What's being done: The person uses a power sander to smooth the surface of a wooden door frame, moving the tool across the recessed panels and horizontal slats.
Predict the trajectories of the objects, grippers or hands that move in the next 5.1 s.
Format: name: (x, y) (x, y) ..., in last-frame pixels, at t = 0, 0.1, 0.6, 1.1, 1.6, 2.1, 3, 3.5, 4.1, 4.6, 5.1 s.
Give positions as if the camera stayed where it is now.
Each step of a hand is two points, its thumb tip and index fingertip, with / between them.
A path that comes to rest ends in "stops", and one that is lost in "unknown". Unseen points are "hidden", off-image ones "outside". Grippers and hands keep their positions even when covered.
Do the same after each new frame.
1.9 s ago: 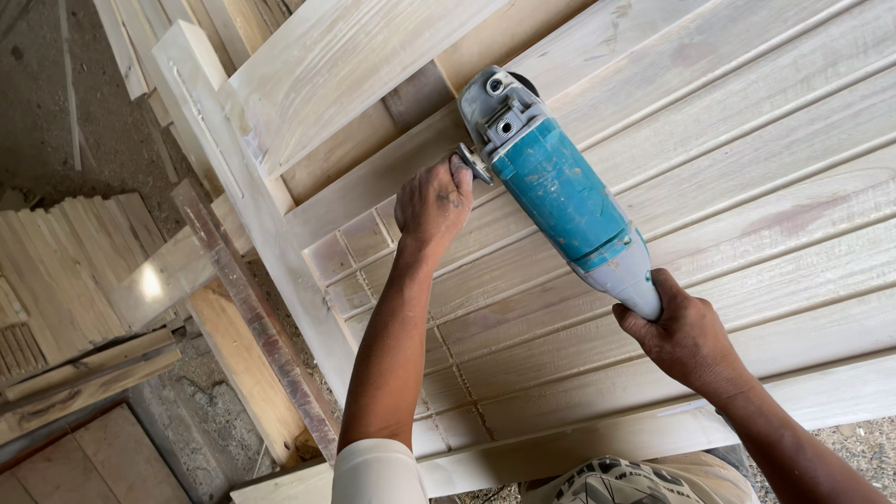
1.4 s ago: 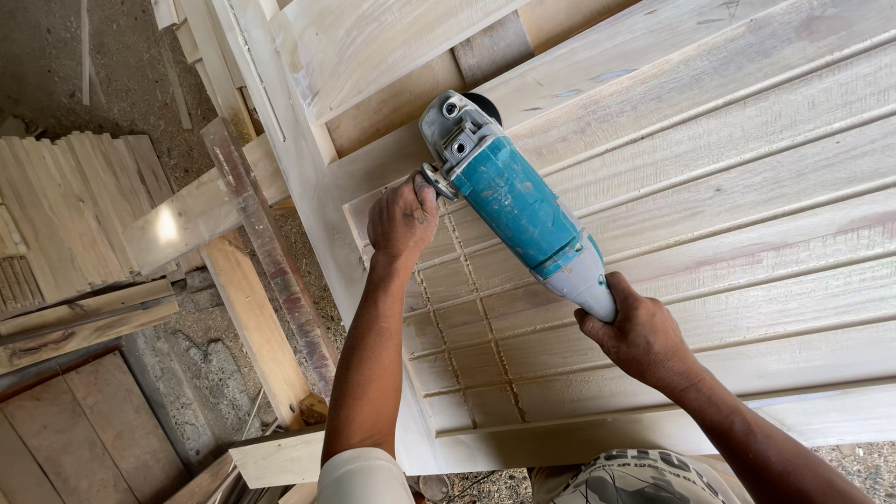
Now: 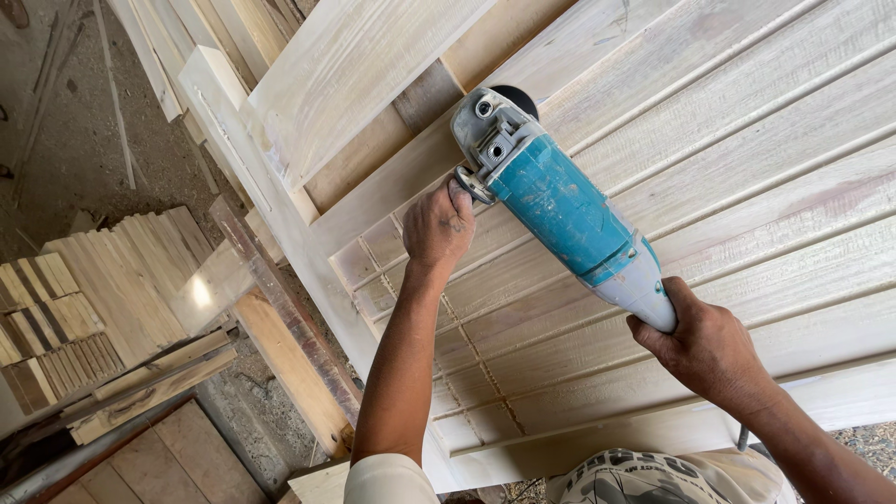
teal and grey power sander: (560, 207) (571, 199) (590, 185) (449, 251) (381, 294) (447, 250) (694, 113) (839, 19) (594, 162) (695, 110) outside
left hand: (458, 181)/(461, 193) (468, 172)/(471, 183) (480, 150)/(482, 167) (365, 240)/(378, 248) (311, 296)/(327, 297) (364, 245)/(374, 247) (564, 83)/(556, 108) outside/(660, 26) (486, 149)/(487, 166) (566, 85)/(561, 108) outside
right hand: (626, 323)/(655, 301) (638, 318)/(668, 299) (651, 312)/(680, 307) (524, 347)/(545, 327) (453, 369)/(462, 340) (522, 344)/(537, 317) (772, 254)/(800, 230) (878, 203)/outside (694, 281)/(715, 250) (786, 249)/(816, 221) outside

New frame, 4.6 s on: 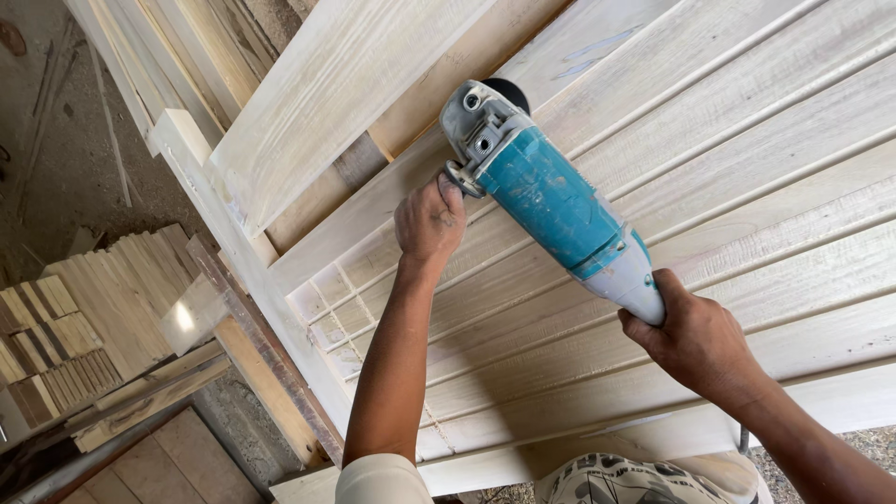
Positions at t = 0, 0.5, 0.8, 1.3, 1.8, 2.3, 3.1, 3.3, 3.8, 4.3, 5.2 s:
teal and grey power sander: (550, 200) (697, 107) (622, 131) (466, 238) (557, 175) (642, 115) (410, 270) (418, 274) (478, 251) (589, 188) (844, 34)
left hand: (447, 178)/(453, 190) (571, 49)/(562, 88) (507, 93)/(504, 122) (381, 234)/(392, 239) (449, 161)/(456, 176) (524, 70)/(519, 106) (338, 266)/(348, 270) (346, 269)/(356, 274) (392, 242)/(400, 250) (480, 166)/(480, 185) outside/(668, 20)
right hand: (621, 317)/(648, 292) (736, 264)/(769, 250) (675, 273)/(703, 260) (549, 330)/(565, 301) (636, 290)/(663, 262) (693, 260)/(724, 245) (481, 355)/(494, 331) (487, 362)/(502, 338) (555, 345)/(573, 321) (661, 310)/(687, 283) (854, 231)/(885, 219)

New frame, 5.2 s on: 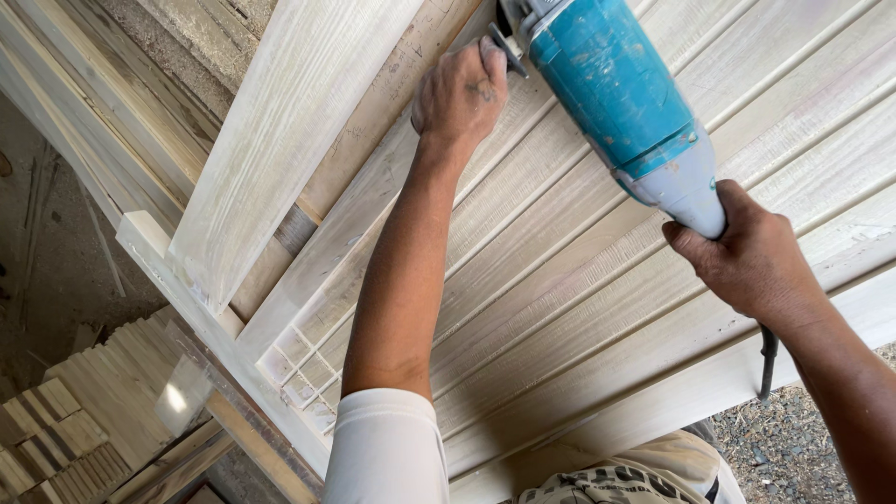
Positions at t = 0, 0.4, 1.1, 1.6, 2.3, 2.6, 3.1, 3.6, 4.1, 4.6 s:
teal and grey power sander: (613, 84) (520, 160) (601, 55) (468, 195) (481, 368) (414, 403) (351, 398) (342, 393) (365, 385) (365, 392)
left hand: (489, 45)/(493, 87) (416, 137)/(422, 160) (475, 9)/(475, 49) (371, 186)/(381, 203) (409, 415)/(389, 406) (369, 430)/(352, 420) (328, 415)/(316, 413) (322, 412)/(309, 410) (337, 397)/(323, 391) (335, 407)/(322, 400)
right hand: (668, 236)/(698, 220) (596, 280)/(619, 248) (655, 204)/(685, 189) (548, 299)/(566, 277) (599, 418)/(612, 388) (498, 446)/(516, 433) (420, 446)/(435, 435) (408, 441)/(422, 428) (433, 440)/(447, 431) (429, 446)/(446, 432)

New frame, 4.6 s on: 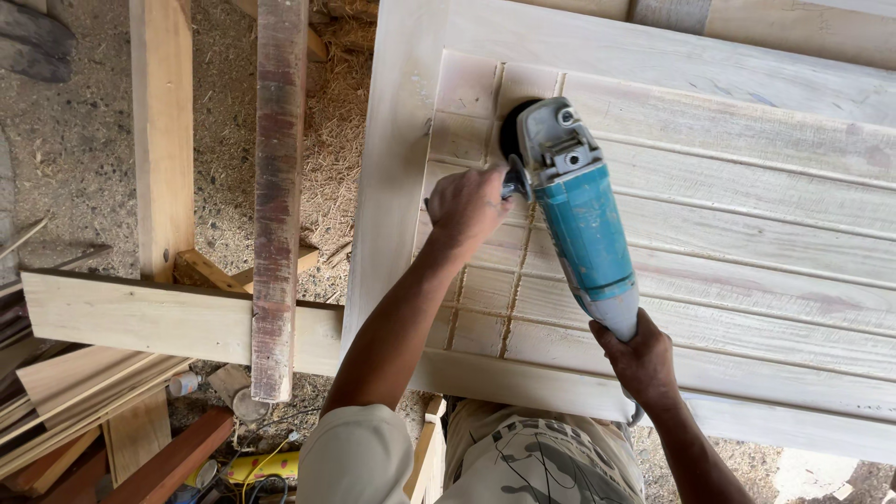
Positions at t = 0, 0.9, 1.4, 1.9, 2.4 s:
teal and grey power sander: (582, 224) (647, 236) (565, 198) (544, 181) (531, 176)
left hand: (509, 202)/(499, 180) (578, 202)/(569, 181) (489, 182)/(477, 167) (471, 166)/(457, 151) (456, 165)/(440, 142)
right hand: (594, 326)/(611, 326) (639, 338)/(652, 342) (583, 304)/(600, 306) (567, 289)/(584, 293) (556, 283)/(576, 284)

